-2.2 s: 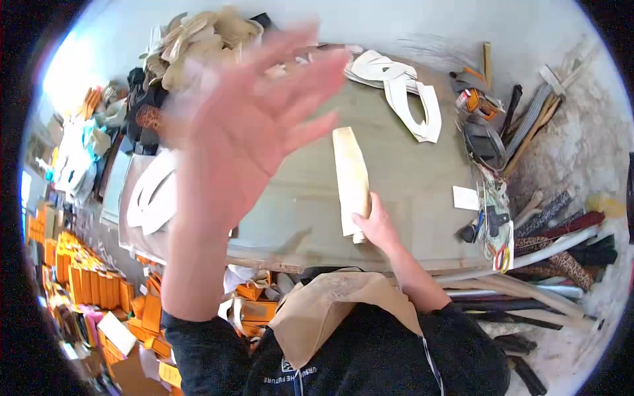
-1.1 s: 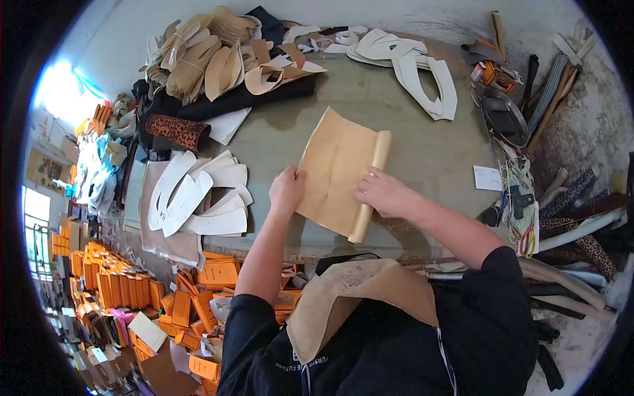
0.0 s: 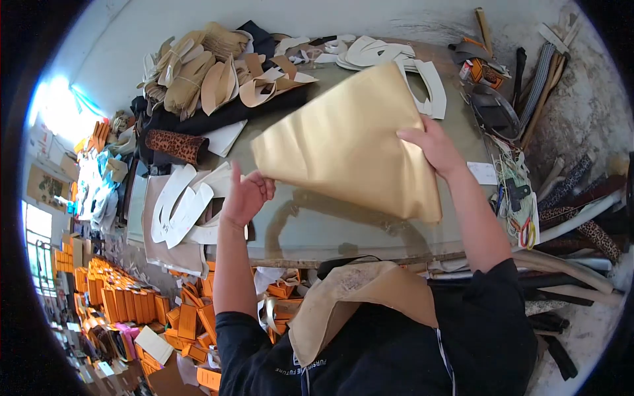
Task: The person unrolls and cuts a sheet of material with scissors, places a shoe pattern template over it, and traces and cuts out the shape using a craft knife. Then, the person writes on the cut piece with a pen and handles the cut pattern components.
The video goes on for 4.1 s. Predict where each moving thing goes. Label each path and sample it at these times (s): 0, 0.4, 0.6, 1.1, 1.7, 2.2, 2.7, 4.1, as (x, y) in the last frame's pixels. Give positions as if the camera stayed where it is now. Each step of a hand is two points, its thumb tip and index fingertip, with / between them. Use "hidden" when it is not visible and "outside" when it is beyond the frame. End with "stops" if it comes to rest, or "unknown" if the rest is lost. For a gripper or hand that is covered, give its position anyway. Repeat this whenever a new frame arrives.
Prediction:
gold leather sheet: (352, 144) (343, 183) (344, 184) (349, 193) (312, 138) (302, 139) (319, 187) (356, 184)
left hand: (256, 167)/(272, 173) (282, 172)/(282, 170) (282, 171)/(282, 171) (312, 174)/(310, 140) (295, 149)/(286, 146) (310, 114)/(318, 120) (274, 196)/(255, 176) (292, 187)/(280, 161)
right hand: (398, 136)/(395, 129) (391, 162)/(391, 159) (392, 168)/(393, 162) (383, 171)/(384, 164) (413, 163)/(371, 161) (335, 156)/(321, 154) (374, 178)/(375, 183) (439, 183)/(442, 186)

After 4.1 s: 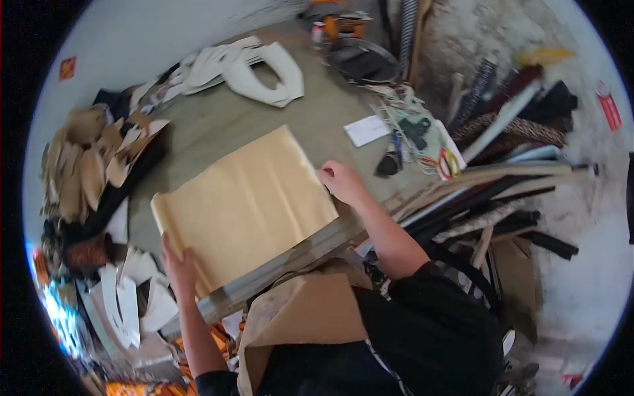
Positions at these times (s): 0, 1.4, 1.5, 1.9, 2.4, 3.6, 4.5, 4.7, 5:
red and yellow scissors: (447, 161) (397, 228) (379, 240) (345, 240) (336, 228) (316, 192) (302, 163) (297, 154) (293, 149)
narrow gold offcut strip: hidden hidden hidden hidden hidden (256, 194) (256, 194) (256, 194) (274, 138)
left hand: (186, 251)/(164, 233) (287, 222)/(270, 200) (288, 221)/(269, 201) (316, 237)/(314, 216) (315, 242)/(314, 223) (299, 238)/(280, 212) unknown
right hand: (318, 173)/(324, 173) (400, 234)/(402, 220) (385, 251)/(390, 235) (341, 252)/(361, 241) (329, 241)/(355, 232) (304, 201)/(334, 184) (289, 181)/(317, 169) (284, 164)/(313, 151) (281, 160)/(309, 152)

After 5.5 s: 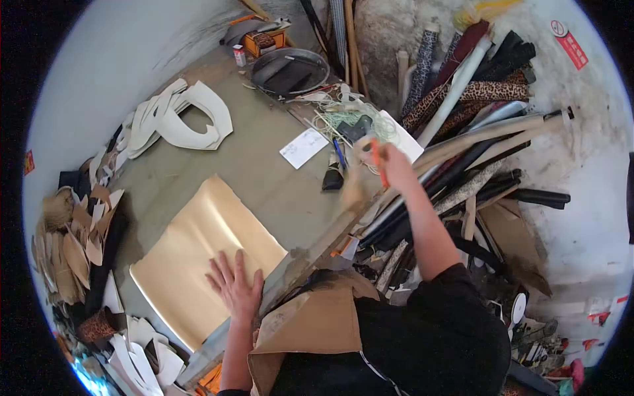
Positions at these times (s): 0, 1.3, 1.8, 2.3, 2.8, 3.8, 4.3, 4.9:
gold leather sheet: (206, 259) (206, 259) (209, 271) (187, 289) (207, 262) (205, 264) (194, 278) (214, 258)
red and yellow scissors: (375, 153) hidden (397, 163) stops
narrow gold offcut strip: (352, 188) (229, 307) (232, 364) hidden hidden hidden hidden hidden
left hand: (258, 273)/(237, 253) (234, 318)/(242, 324) (218, 361)/(209, 353) (193, 317)/(183, 307) (229, 290)/(219, 274) (230, 290)/(221, 275) (211, 309)/(205, 300) (225, 283)/(218, 269)
right hand: (370, 155)/(379, 155) (365, 146)/(366, 141) (222, 239)/(222, 234) (198, 271)/(196, 251) (238, 236)/(225, 221) (291, 271)/(304, 262) (212, 268)/(197, 253) (238, 228)/(221, 213)

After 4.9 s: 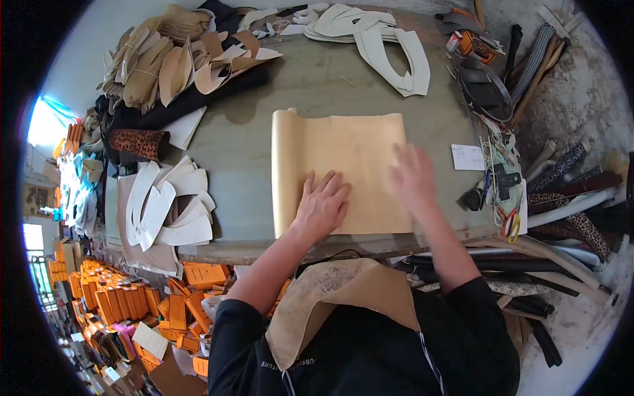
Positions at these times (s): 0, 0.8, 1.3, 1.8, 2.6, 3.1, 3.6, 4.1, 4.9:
gold leather sheet: (342, 172) (334, 174) (330, 174) (313, 180) (318, 174) stops
white U-shaped shoe template: hidden hidden hidden hidden hidden hidden (145, 219) (170, 216) (344, 205)
white U-shaped shoe template: (149, 205) (149, 205) (149, 205) (149, 205) (143, 213) (139, 210) (134, 195) (144, 187) (171, 209)
left hand: (344, 203)/(349, 186) (284, 163)/(287, 159) (260, 156)/(262, 154) (251, 180)/(229, 164) (163, 219)/(151, 205) (151, 214)/(139, 200) (138, 228)/(121, 196) (144, 230)/(130, 203) (300, 205)/(301, 187)
right hand: (397, 169)/(396, 146) (346, 187)/(350, 162) unknown

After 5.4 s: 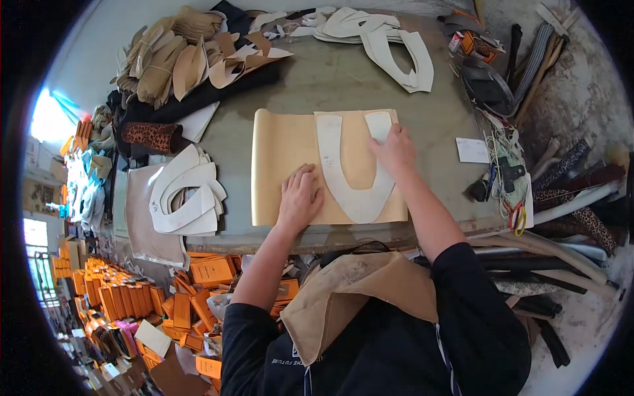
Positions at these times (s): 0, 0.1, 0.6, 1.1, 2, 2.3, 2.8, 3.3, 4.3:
white U-shaped shoe template: (360, 199) (360, 198) (354, 197) (354, 199) (356, 196) (355, 196) (354, 197) (354, 197) (376, 195)
right hand: (371, 140)/(394, 131) (371, 141)/(394, 133) (370, 142)/(393, 137) (370, 143)/(392, 138) (372, 139)/(394, 135) (373, 140)/(394, 136) (372, 141)/(393, 137) (371, 142)/(393, 138) (399, 151)/(408, 131)

